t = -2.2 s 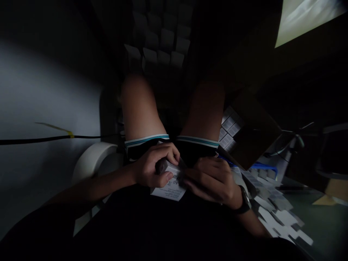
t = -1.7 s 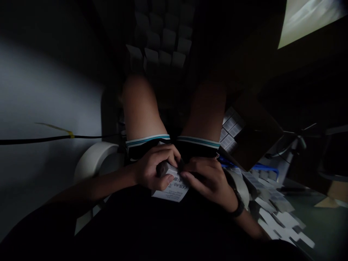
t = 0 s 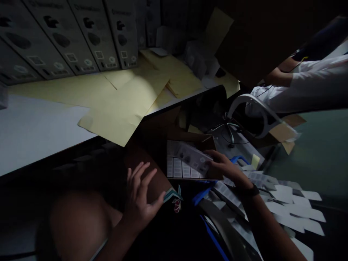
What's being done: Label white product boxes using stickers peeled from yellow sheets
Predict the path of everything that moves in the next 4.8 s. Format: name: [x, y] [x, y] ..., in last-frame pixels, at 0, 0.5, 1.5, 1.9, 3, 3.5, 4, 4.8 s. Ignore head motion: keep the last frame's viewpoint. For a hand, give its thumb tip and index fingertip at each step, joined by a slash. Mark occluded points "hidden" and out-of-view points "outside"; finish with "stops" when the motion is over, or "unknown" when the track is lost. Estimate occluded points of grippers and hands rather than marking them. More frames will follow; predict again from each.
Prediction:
white product box: [192, 157] [204, 150] [200, 151] [199, 152] hidden hidden hidden hidden
left hand: [159, 188]/[156, 171] [132, 192]/[131, 182] [130, 191]/[127, 189] [132, 193]/[129, 190] unknown
right hand: [205, 161]/[202, 153] [202, 154]/[207, 151] [198, 156]/[203, 154] [195, 158]/[201, 156] [4, 19]/outside unknown

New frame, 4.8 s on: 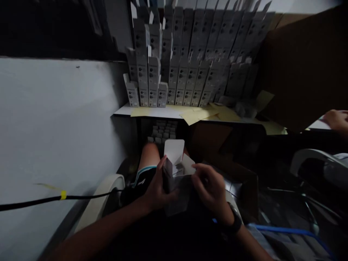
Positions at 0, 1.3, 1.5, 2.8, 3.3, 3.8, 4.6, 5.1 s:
white product box: [178, 183] [171, 208] [171, 209] [171, 210] [170, 211] [170, 215] [171, 208] [164, 126]
left hand: [178, 191]/[163, 158] [168, 199]/[161, 187] [166, 198]/[171, 185] [167, 192]/[176, 186] [169, 191]/[174, 186] [166, 193]/[175, 188] [168, 206]/[173, 178] [159, 122]/[153, 121]
right hand: [191, 176]/[189, 168] [175, 192]/[173, 184] [181, 197]/[173, 186] [179, 191]/[171, 183] [176, 191]/[169, 182] [180, 193]/[169, 183] [179, 192]/[171, 181] [195, 130]/[191, 132]

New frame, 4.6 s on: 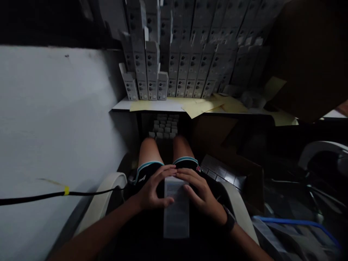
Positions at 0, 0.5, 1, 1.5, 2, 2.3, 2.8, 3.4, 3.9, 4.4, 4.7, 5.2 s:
white product box: [177, 205] [166, 119] [163, 100] stops
yellow sticker sheet: [198, 107] [198, 107] [198, 107] [181, 151] [181, 184] [177, 182] [171, 176] [168, 172] [171, 175] stops
left hand: [174, 203]/[177, 174] [160, 114]/[154, 114] [161, 91]/[159, 94] [160, 110]/[150, 108] [166, 165]/[166, 181] [164, 170]/[171, 164] [161, 166]/[163, 163] [159, 167]/[160, 167] [166, 174]/[166, 162] [162, 167]/[162, 157] [162, 167]/[161, 155] [164, 169]/[163, 160]
right hand: [184, 189]/[175, 177] [198, 122]/[195, 124] [194, 114]/[195, 117] [194, 161]/[191, 168] [199, 185]/[196, 191] [191, 195]/[199, 202] [187, 198]/[191, 204] [184, 190]/[191, 200] [184, 185]/[183, 192] [184, 187]/[184, 194] [183, 189]/[180, 191] [184, 191]/[181, 194]

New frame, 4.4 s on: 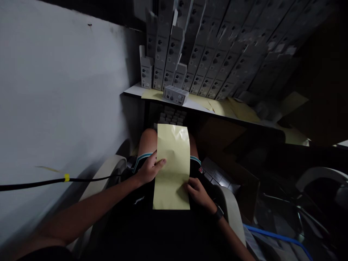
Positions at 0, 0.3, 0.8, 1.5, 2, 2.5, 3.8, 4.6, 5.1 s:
yellow sticker sheet: [173, 167] [172, 169] [173, 169] [171, 170] [175, 186] [169, 188] [166, 197] [165, 199] [165, 196]
left hand: [166, 159]/[167, 150] [166, 159]/[166, 148] [167, 162]/[168, 153] [166, 159]/[166, 151] [172, 170]/[174, 162] [170, 166]/[171, 161] [170, 166]/[173, 167] [171, 170]/[172, 171] [172, 171]/[171, 169]
right hand: [183, 183]/[182, 189] [182, 184]/[178, 186] [182, 187]/[178, 189] [182, 186]/[177, 188] [191, 168]/[187, 168] [180, 170]/[178, 174] [174, 169]/[180, 174] [174, 174]/[179, 178] [174, 173]/[177, 178]

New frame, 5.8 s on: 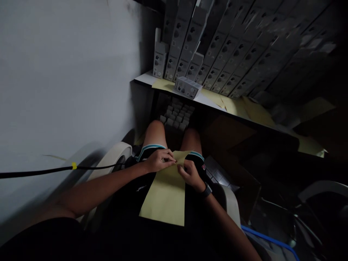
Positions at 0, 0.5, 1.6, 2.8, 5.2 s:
yellow sticker sheet: [167, 189] [167, 188] [168, 181] [165, 183] hidden
left hand: [175, 163]/[176, 163] [175, 162]/[176, 162] [172, 153]/[170, 145] [175, 160]/[173, 162] [169, 148]/[170, 141]
right hand: [178, 165]/[179, 171] [179, 165]/[181, 171] [182, 161]/[181, 167] [177, 163]/[177, 170] [213, 125]/[211, 128]

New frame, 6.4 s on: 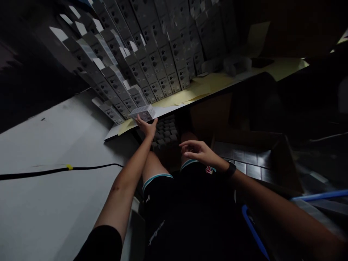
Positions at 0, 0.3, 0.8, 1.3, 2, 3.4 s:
white product box: [143, 113] [143, 112] [145, 110] [146, 110] [170, 139] [165, 189]
left hand: [156, 119]/[138, 115] [151, 113]/[132, 109] [152, 114]/[140, 107] [151, 115]/[140, 108] [176, 147]/[162, 136] [183, 205]/[180, 194]
right hand: [183, 155]/[179, 147] [183, 154]/[178, 149] [185, 154]/[179, 150] [180, 158]/[174, 156] [197, 138]/[190, 138] [186, 197]/[179, 198]

